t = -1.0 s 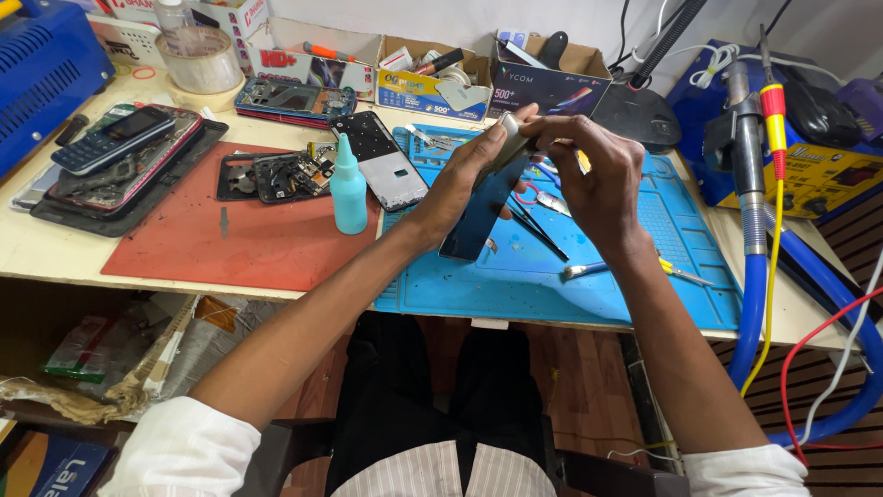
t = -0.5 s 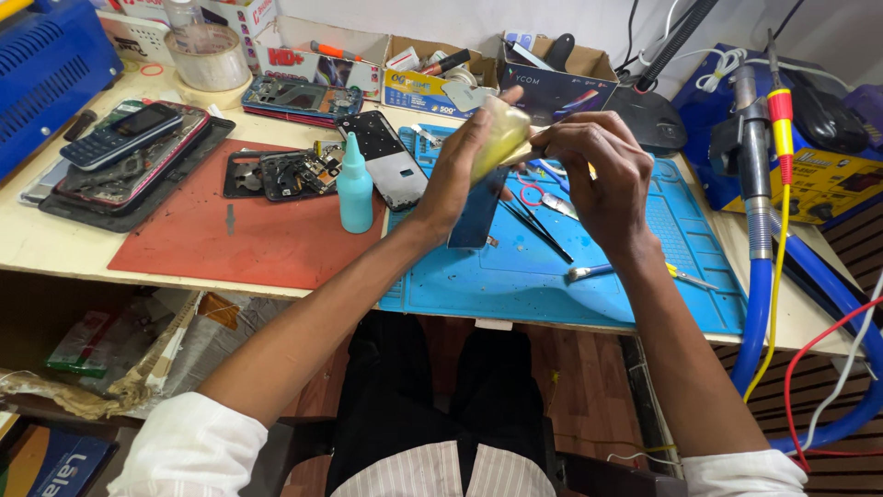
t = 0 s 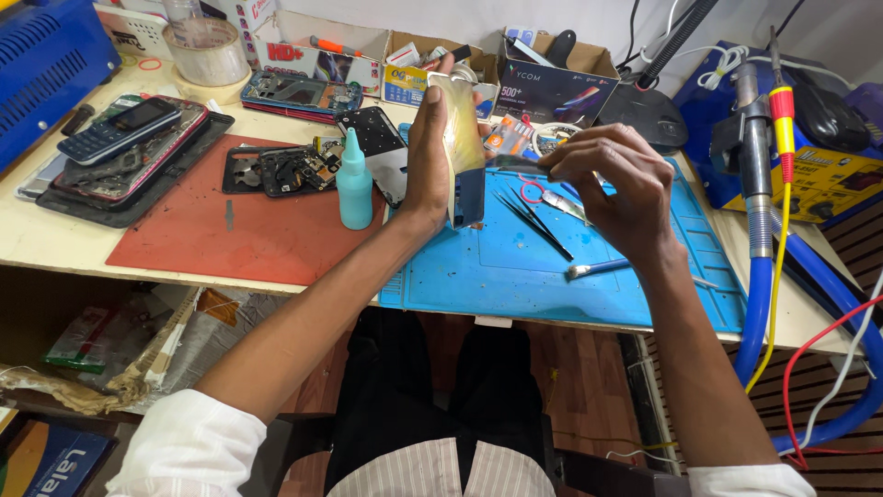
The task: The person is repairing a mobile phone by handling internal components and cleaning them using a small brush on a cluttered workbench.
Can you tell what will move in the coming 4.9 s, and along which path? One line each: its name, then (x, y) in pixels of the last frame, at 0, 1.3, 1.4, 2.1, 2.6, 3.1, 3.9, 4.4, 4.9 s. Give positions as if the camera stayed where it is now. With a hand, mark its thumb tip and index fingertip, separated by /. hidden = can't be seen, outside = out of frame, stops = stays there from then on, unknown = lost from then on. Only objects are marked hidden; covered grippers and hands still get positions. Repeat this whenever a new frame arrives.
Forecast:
white-silver phone display backlight panel: (461, 145) (462, 122) (465, 119) (442, 122) (434, 127) (445, 133) (472, 155) (484, 170) (475, 179)
thin dark reflective phone screen layer: (468, 160) (528, 164) (528, 199) (495, 214) (500, 207) (513, 221) (611, 145) (584, 155) (497, 150)
left hand: (432, 95)/(446, 60) (436, 87)/(476, 67) (450, 98)/(480, 59) (394, 87)/(448, 67) (358, 104)/(452, 91) (377, 92)/(474, 96) (424, 87)/(516, 123) (466, 105)/(513, 110) (444, 108)/(505, 122)
right hand: (561, 162)/(558, 170) (591, 230)/(589, 180) (590, 219)/(576, 182) (488, 241)/(486, 195) (493, 243)/(493, 176) (512, 258)/(501, 175) (575, 166)/(612, 90) (565, 121)/(571, 85) (500, 146)/(523, 87)

